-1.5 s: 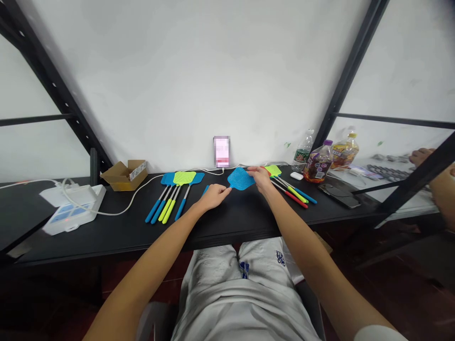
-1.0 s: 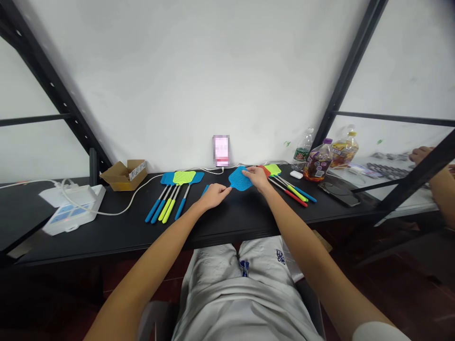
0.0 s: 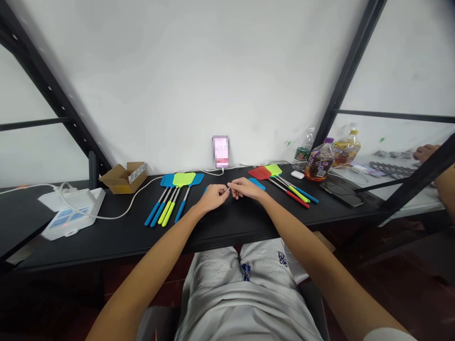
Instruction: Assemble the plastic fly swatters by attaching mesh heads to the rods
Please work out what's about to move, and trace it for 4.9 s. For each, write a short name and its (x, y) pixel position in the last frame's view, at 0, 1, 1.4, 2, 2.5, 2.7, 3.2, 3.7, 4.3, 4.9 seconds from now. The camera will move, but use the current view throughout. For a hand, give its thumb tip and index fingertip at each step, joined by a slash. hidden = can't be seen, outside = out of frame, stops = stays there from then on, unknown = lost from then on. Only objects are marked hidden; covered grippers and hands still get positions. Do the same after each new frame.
blue mesh swatter head: (257, 184) (257, 184) (257, 184) (257, 184) (257, 184) (257, 184) (247, 188) (249, 176) stops
metal swatter rod: (229, 188) (242, 178) (239, 180) (237, 179) (230, 181) (229, 180) (226, 183) (225, 183) (227, 184) (228, 186)
blue swatter handle grip: (206, 190) (210, 189) (218, 191) (219, 188) (216, 191) (215, 190) (213, 190) (194, 199) stops
left hand: (229, 192)/(227, 199) (211, 191)/(207, 191) (218, 191)/(219, 191) (222, 188)/(223, 188) (223, 188)/(224, 187) (222, 187)/(222, 187) (219, 189)/(218, 190) (219, 187)/(218, 190) (223, 187)/(221, 192) (222, 189)/(220, 194)
right hand: (227, 185)/(233, 193) (256, 169)/(257, 170) (254, 168)/(256, 170) (251, 169)/(252, 171) (239, 174)/(239, 177) (244, 170)/(244, 177) (242, 189)/(258, 180) (258, 165)/(258, 171) (258, 164)/(259, 171) (254, 166)/(255, 171)

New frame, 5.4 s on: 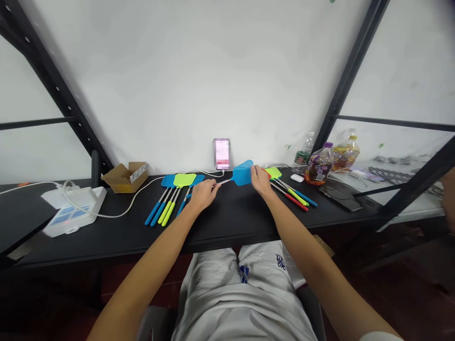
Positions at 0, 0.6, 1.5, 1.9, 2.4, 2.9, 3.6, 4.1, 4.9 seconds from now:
blue mesh swatter head: (242, 173) (203, 156) (188, 177) stops
metal swatter rod: (224, 182) (194, 172) hidden hidden hidden hidden hidden hidden hidden
red mesh swatter head: (260, 174) (260, 174) (255, 177) (252, 160) (258, 173) (273, 170) (275, 167) (275, 167) (275, 170)
metal swatter rod: (279, 189) hidden hidden (276, 185) (258, 186) (239, 186) (245, 185) stops
red swatter handle grip: (296, 203) (296, 203) (297, 202) (289, 197) (280, 183) (227, 192) (232, 193) stops
left hand: (219, 185)/(216, 188) (192, 178)/(188, 178) (184, 193)/(174, 186) (185, 193)/(174, 185) (213, 187)/(211, 186) (226, 197)/(224, 193) (231, 199)/(227, 199) (231, 198)/(228, 199) (228, 197)/(225, 198)
right hand: (253, 167)/(251, 171) (265, 182)/(271, 179) (264, 183)/(268, 180) (262, 174)/(260, 171) (254, 165)/(252, 172) (251, 169)/(252, 174) (255, 168)/(259, 171) (257, 168)/(261, 171) (261, 167)/(264, 171)

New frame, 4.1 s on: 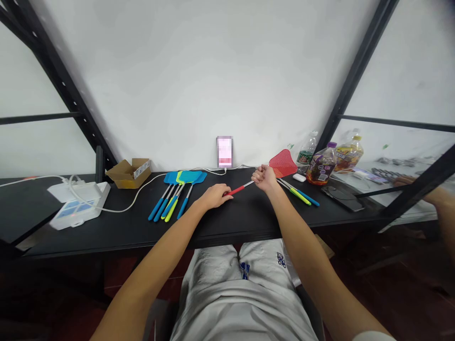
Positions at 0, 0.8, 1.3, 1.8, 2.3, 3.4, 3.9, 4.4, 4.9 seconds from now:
left hand: (233, 197)/(230, 197) (230, 195)/(227, 196) (230, 195)/(226, 195) (230, 196)/(226, 196) (229, 197)/(225, 196) (236, 200)/(239, 199) (236, 197)/(236, 197) stops

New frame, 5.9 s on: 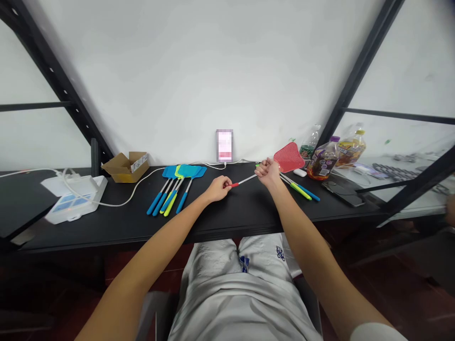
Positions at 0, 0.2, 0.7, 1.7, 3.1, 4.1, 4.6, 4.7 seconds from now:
red mesh swatter head: (289, 158) (296, 160) (289, 157) (288, 157) (289, 158) (274, 153) (231, 171) (228, 173)
metal swatter rod: (249, 178) (255, 177) (252, 182) (251, 182) (250, 180) (249, 188) (241, 183) (240, 183)
red swatter handle grip: (233, 186) (226, 184) (223, 183) (223, 180) (226, 183) (221, 177) (215, 174) (212, 173)
left hand: (229, 187)/(231, 186) (223, 186)/(225, 185) (216, 185)/(221, 185) (218, 183)/(225, 181) (229, 184)/(227, 186) (222, 178)/(224, 180) (218, 175)/(217, 177) (215, 172)/(215, 174)
right hand: (267, 159)/(269, 163) (273, 160)/(275, 163) (266, 159)/(267, 165) (266, 159)/(267, 165) (266, 159)/(266, 165) (253, 162)/(256, 166) (239, 180)/(241, 185) (240, 179)/(238, 186)

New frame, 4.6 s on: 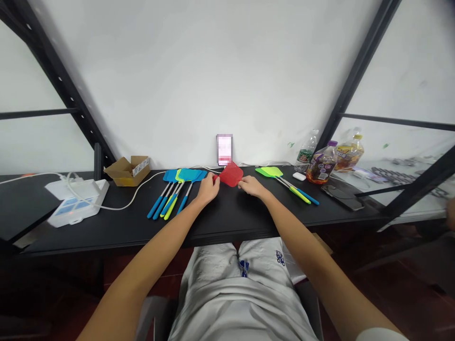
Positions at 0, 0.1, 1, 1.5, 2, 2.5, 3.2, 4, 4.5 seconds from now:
red mesh swatter head: (231, 174) (228, 177) (221, 180) (220, 179) (218, 177) (218, 178) (220, 178) stops
left hand: (218, 178)/(218, 180) (215, 175)/(215, 178) (217, 176)/(213, 178) (217, 175)/(211, 177) (214, 173)/(209, 175) (215, 175)/(211, 176) (217, 175)/(212, 177) (216, 175)/(212, 180) (219, 176)/(215, 181)
right hand: (239, 183)/(240, 188) (240, 183)/(238, 189) (234, 189)/(230, 192) (235, 187)/(235, 193) (232, 184)/(240, 191) (235, 182)/(244, 191) (237, 189)/(240, 193) stops

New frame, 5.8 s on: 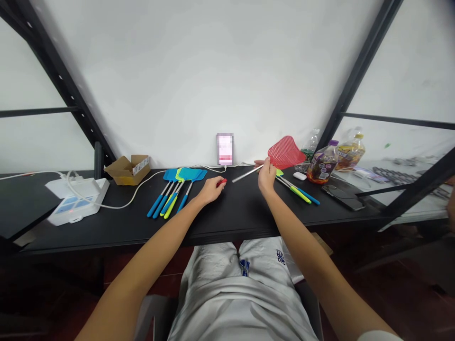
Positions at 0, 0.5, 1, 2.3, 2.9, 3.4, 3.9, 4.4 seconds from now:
red mesh swatter head: (286, 153) (283, 157) (277, 158) (203, 129) (170, 160) (180, 172) (183, 173) (178, 171)
metal swatter rod: (247, 174) (242, 171) (239, 173) (200, 158) hidden hidden hidden hidden
yellow-green fly swatter: (286, 183) (286, 183) (286, 183) (286, 183) (284, 181) (283, 181) (266, 170) (263, 158)
left hand: (225, 183)/(226, 185) (225, 183)/(226, 187) (224, 183)/(224, 187) (202, 164)/(200, 163) (176, 177)/(167, 175) (181, 181)/(172, 180) (190, 180)/(177, 179) (183, 187)/(176, 182)
right hand: (269, 157)/(255, 162) (263, 156)/(250, 166) (256, 157)/(246, 169) (255, 172)/(256, 172) (276, 179)/(281, 174) (276, 181)/(280, 176) (264, 169)/(260, 166) (259, 158)/(258, 158)

